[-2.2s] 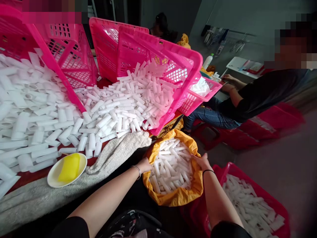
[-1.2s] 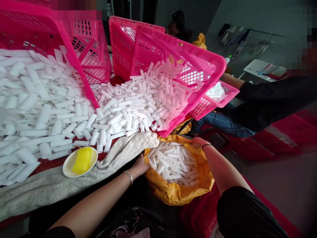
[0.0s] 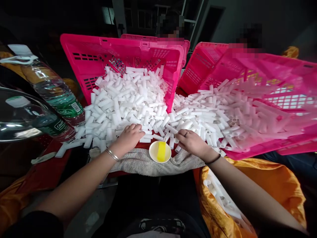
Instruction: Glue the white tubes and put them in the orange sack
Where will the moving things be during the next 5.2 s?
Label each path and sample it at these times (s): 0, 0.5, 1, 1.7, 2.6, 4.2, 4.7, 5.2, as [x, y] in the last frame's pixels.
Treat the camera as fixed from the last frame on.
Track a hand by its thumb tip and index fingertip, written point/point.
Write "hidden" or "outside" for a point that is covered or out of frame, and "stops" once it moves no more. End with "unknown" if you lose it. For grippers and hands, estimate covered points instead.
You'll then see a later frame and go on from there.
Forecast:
narrow white tube: [172, 130] [165, 145] [163, 150] [161, 156] [164, 157] hidden hidden hidden
left hand: [136, 135]/[143, 136] [158, 161]/[156, 145] [158, 167]/[156, 143] [158, 166]/[156, 143] [158, 166]/[155, 143] [153, 165]/[151, 142] [159, 167]/[155, 141] [159, 167]/[155, 141]
right hand: [178, 141]/[176, 139] [170, 149]/[167, 144] [170, 154]/[165, 150] [168, 160]/[165, 157] [169, 160]/[166, 156] unknown

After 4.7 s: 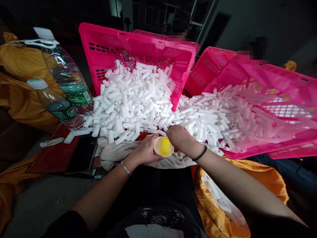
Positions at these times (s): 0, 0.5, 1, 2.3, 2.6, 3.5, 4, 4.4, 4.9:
thin metal pin: hidden hidden hidden [175, 133] [176, 149] [160, 132] hidden hidden hidden
wide white tube: hidden hidden hidden hidden hidden hidden hidden [145, 141] [155, 144]
narrow white tube: hidden hidden hidden hidden hidden hidden hidden [181, 142] [169, 140]
left hand: [163, 159]/[161, 135] [163, 159]/[160, 135] [163, 159]/[159, 135] [162, 159]/[159, 135] [162, 160]/[160, 135] [162, 157]/[159, 133] [139, 136]/[141, 135] [144, 144]/[146, 135] [162, 162]/[160, 139]
right hand: [171, 135]/[170, 136] [167, 136]/[165, 136] [171, 135]/[171, 139] [179, 133]/[178, 135] [182, 145]/[180, 148] [167, 134]/[165, 135] [179, 129]/[177, 127] [180, 143]/[179, 146] [173, 144]/[170, 139]

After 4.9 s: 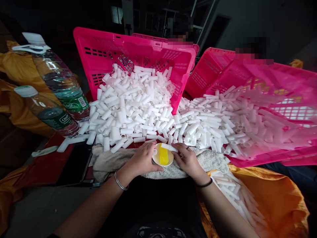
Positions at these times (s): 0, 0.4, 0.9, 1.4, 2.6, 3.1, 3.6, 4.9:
wide white tube: [155, 151] [153, 151] [153, 152] [153, 152] [158, 150] [178, 180] hidden hidden
narrow white tube: [169, 147] [168, 148] [166, 149] [168, 150] [178, 152] [186, 180] hidden hidden
left hand: [162, 171]/[159, 146] [160, 169]/[158, 145] [160, 169]/[157, 147] [160, 169]/[157, 145] [159, 153]/[161, 147] [180, 185]/[180, 185] [136, 140]/[139, 141] [134, 156]/[137, 153]
right hand: [174, 152]/[170, 146] [173, 151]/[168, 145] [172, 153]/[168, 150] [172, 152]/[170, 148] [182, 155]/[179, 150] [184, 167]/[185, 180] [213, 163]/[209, 164] unknown

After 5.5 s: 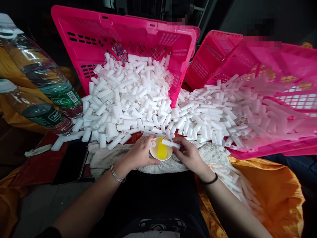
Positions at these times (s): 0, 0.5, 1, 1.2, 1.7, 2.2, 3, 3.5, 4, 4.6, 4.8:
wide white tube: [153, 144] [152, 143] [151, 144] [151, 144] [152, 143] [168, 163] hidden hidden hidden hidden hidden
narrow white tube: [170, 143] [165, 144] [167, 147] [166, 147] [171, 145] [178, 162] hidden hidden hidden hidden hidden
wide white tube: hidden hidden hidden hidden hidden hidden [149, 138] [142, 142] [152, 145] stops
narrow white tube: hidden hidden hidden hidden hidden hidden hidden [185, 125] [164, 148] [166, 148] [168, 149]
left hand: [159, 164]/[157, 138] [159, 163]/[156, 139] [159, 164]/[156, 139] [159, 163]/[157, 139] [156, 150]/[155, 141] [170, 167]/[168, 162] [144, 140]/[148, 138] [141, 144]/[143, 140] [158, 163]/[154, 142] stops
right hand: [174, 148]/[172, 142] [170, 148]/[167, 144] [171, 150]/[168, 145] [171, 150]/[168, 146] [175, 150]/[174, 146] [181, 155]/[180, 163] unknown

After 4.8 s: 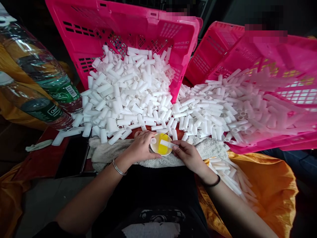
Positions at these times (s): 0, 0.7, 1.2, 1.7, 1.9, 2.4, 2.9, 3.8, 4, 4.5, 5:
wide white tube: [154, 141] [153, 141] [150, 140] [168, 156] [177, 166] [185, 163] [222, 138] hidden hidden hidden hidden
narrow white tube: [169, 144] [168, 145] [174, 144] [181, 157] [186, 167] [196, 165] [227, 140] hidden hidden hidden hidden
wide white tube: hidden hidden hidden hidden hidden hidden [145, 132] [136, 148] [150, 143] [154, 140] [153, 139]
left hand: [160, 159]/[157, 136] [160, 157]/[157, 135] [154, 143]/[154, 139] [169, 159]/[168, 153] [180, 170]/[176, 176] [174, 161]/[183, 155] [137, 131]/[143, 131] [134, 148]/[137, 150] [154, 155]/[152, 140] [160, 158]/[157, 135] [159, 158]/[156, 135]
right hand: [173, 147]/[170, 142] [172, 149]/[171, 146] [178, 149]/[177, 144] [183, 149]/[181, 157] [189, 157]/[190, 168] [195, 157]/[187, 162] [228, 141]/[224, 137] [173, 148]/[168, 143] [172, 149]/[168, 143] [172, 150]/[170, 147] [173, 153]/[169, 146]

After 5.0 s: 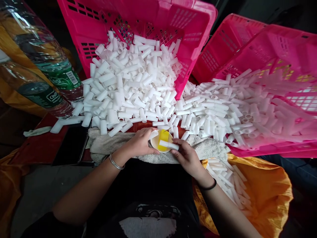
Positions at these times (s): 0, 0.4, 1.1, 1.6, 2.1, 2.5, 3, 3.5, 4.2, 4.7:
wide white tube: [154, 134] [158, 136] [169, 155] hidden hidden hidden hidden hidden hidden hidden
narrow white tube: [169, 145] [176, 139] [178, 154] hidden hidden hidden hidden hidden hidden hidden
wide white tube: hidden hidden hidden [118, 127] [131, 140] [143, 142] [143, 140] [143, 136] [156, 139] [154, 137]
narrow white tube: hidden hidden hidden hidden hidden hidden [176, 140] [170, 137] [170, 144] [168, 146]
left hand: [158, 153]/[157, 130] [158, 139]/[160, 134] [173, 158]/[169, 157] [117, 132]/[117, 126] [135, 141]/[136, 136] [145, 143]/[148, 139] [145, 143]/[144, 137] [144, 140]/[145, 135] [160, 155]/[159, 133] [160, 155]/[158, 132]
right hand: [173, 150]/[170, 143] [182, 143]/[180, 138] [179, 142]/[182, 154] [225, 149]/[230, 149] [181, 113]/[181, 110] [178, 112]/[175, 112] [180, 140]/[180, 138] [173, 140]/[170, 134] [172, 150]/[170, 142] [173, 149]/[170, 145]

